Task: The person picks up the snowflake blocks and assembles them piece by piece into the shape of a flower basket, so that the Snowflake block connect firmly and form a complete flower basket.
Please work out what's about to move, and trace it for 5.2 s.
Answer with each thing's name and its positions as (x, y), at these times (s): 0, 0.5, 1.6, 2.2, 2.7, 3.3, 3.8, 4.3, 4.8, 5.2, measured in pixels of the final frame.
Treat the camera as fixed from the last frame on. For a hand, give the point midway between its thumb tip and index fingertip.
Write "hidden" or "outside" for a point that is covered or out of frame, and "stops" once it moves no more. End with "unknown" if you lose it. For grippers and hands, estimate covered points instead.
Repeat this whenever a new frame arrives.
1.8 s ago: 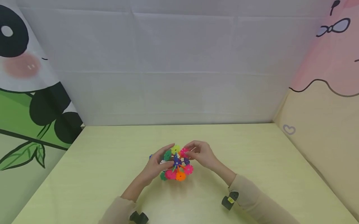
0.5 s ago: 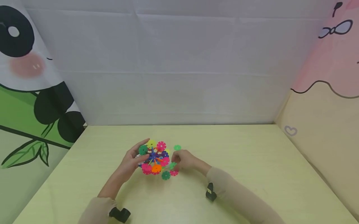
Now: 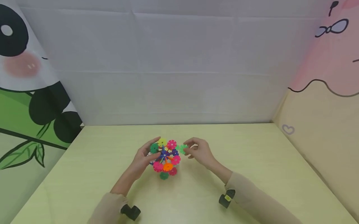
multicolored snowflake block basket: (165, 156) (176, 154) (179, 152) (180, 152) (179, 153) (179, 154) (180, 151) (188, 152) (196, 149) (207, 150)
light green snowflake block: (183, 149) (189, 147) (189, 144) (189, 143) (189, 144) (188, 145) (190, 141) (196, 142) (202, 139) (213, 141)
left hand: (155, 145) (166, 144) (171, 145) (172, 144) (172, 146) (171, 146) (172, 142) (178, 147) (185, 146) (197, 146)
right hand: (178, 148) (184, 146) (184, 143) (185, 142) (184, 143) (183, 145) (185, 142) (189, 149) (196, 147) (208, 147)

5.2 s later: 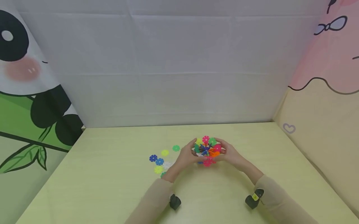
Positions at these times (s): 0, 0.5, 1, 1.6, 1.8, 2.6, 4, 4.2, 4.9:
multicolored snowflake block basket: (206, 151) (219, 152) (221, 153) stops
light green snowflake block: (213, 141) (224, 143) stops
dark green snowflake block: (163, 175) (163, 175) (163, 175) (163, 175) (163, 175) (164, 176) (164, 166) (169, 162) (173, 159)
pink snowflake block: (173, 172) (173, 172) (173, 172) (173, 172) (173, 172) (173, 172) (179, 170) (181, 159) (180, 156)
left hand: (197, 147) (208, 148) (209, 149) (206, 150) (194, 152) (162, 177) (160, 163) (164, 160) (168, 156)
right hand: (208, 148) (220, 148) (225, 147) (229, 146) (230, 144) (189, 164) (174, 167) (176, 158) (176, 154)

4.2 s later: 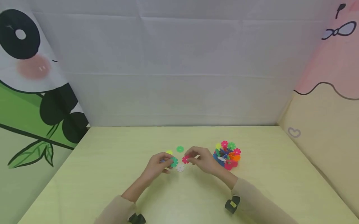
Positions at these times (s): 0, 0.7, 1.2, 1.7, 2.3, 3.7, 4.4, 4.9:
dark green snowflake block: (174, 162) (178, 160) (179, 161) (182, 160) (169, 159) (176, 161) (176, 164) (176, 165)
pink snowflake block: (186, 160) (185, 156) (184, 158) (186, 154) (172, 154) (180, 157) (180, 159) (180, 160)
white snowflake block: (180, 168) (180, 168) (180, 168) (180, 168) (180, 167) (184, 152) stops
left hand: (169, 160) (173, 157) (174, 157) (175, 158) (162, 156) (170, 158) (171, 161) (170, 163)
right hand: (181, 159) (181, 155) (181, 157) (181, 154) (175, 164) (180, 151) stops

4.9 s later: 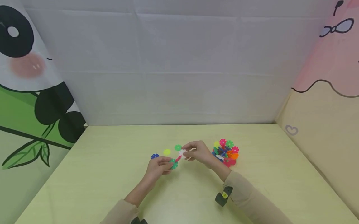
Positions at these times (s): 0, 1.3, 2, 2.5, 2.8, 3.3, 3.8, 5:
dark green snowflake block: (174, 164) (161, 162) (162, 163) (168, 164) (169, 165) (171, 166) (171, 165) (156, 167)
pink snowflake block: (178, 159) (162, 157) (166, 157) (171, 157) (172, 158) (174, 159) (175, 158) (157, 159)
white snowflake block: (183, 154) (167, 151) (169, 151) (176, 151) (176, 152) (178, 153) (180, 153) (159, 152)
light green snowflake block: (178, 147) (178, 146) (180, 148) (183, 149) (183, 150) (185, 150) (187, 151) (165, 149)
left hand: (169, 161) (153, 161) (156, 162) (162, 162) (163, 162) (165, 164) (167, 159) (153, 152)
right hand: (178, 151) (172, 146) (176, 146) (180, 149) (180, 148) (181, 148) (182, 151) (171, 151)

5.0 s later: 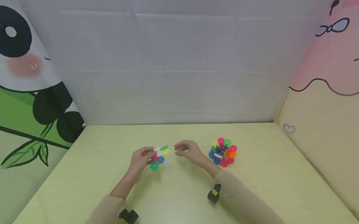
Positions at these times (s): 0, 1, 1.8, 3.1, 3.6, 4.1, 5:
dark green snowflake block: (154, 166) (147, 170) (165, 174) (151, 171) (143, 171) (145, 171) (162, 172)
pink snowflake block: (155, 158) (148, 162) (167, 166) (152, 162) (144, 163) (146, 163) (163, 163)
white snowflake block: (158, 151) (150, 155) (169, 160) (154, 156) (146, 156) (148, 157) (164, 157)
light green snowflake block: (164, 148) (156, 152) (176, 156) (160, 153) (151, 153) (154, 153) (169, 152)
white snowflake block: (167, 163) (170, 163) (184, 154) (166, 150) (157, 149) (159, 149) (174, 148)
yellow snowflake block: (165, 152) (165, 152) (165, 152) hidden (166, 151) (169, 151) (182, 148)
left hand: (152, 151) (144, 154) (163, 159) (147, 155) (139, 156) (141, 156) (157, 157)
right hand: (170, 150) (166, 163) (180, 152) (171, 142) (160, 148) (164, 151) (179, 148)

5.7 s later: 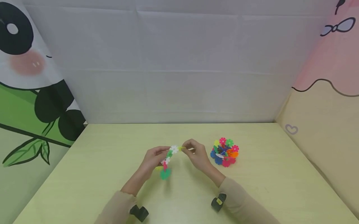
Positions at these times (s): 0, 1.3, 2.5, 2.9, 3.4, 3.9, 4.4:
dark green snowflake block: (165, 174) (153, 180) (161, 183) (167, 184) (167, 185) (166, 186) (146, 180)
pink snowflake block: (165, 166) (150, 173) (158, 175) (165, 176) (165, 177) (164, 178) (144, 172)
white snowflake block: (167, 161) (148, 165) (156, 167) (163, 168) (164, 170) (165, 171) (142, 165)
light green snowflake block: (170, 154) (150, 158) (159, 160) (166, 160) (167, 162) (167, 164) (144, 157)
white snowflake block: (174, 149) (154, 152) (163, 153) (170, 154) (171, 155) (172, 157) (149, 151)
yellow snowflake block: (181, 148) (161, 149) (170, 151) (176, 152) (177, 154) (177, 155) (154, 149)
light blue snowflake block: (162, 159) (162, 159) (180, 147) (183, 151) (184, 152) (184, 153) (161, 145)
left hand: (165, 150) (148, 149) (157, 151) (164, 152) (165, 153) (166, 154) (143, 148)
right hand: (177, 148) (162, 152) (174, 145) (178, 149) (178, 150) (178, 152) (162, 151)

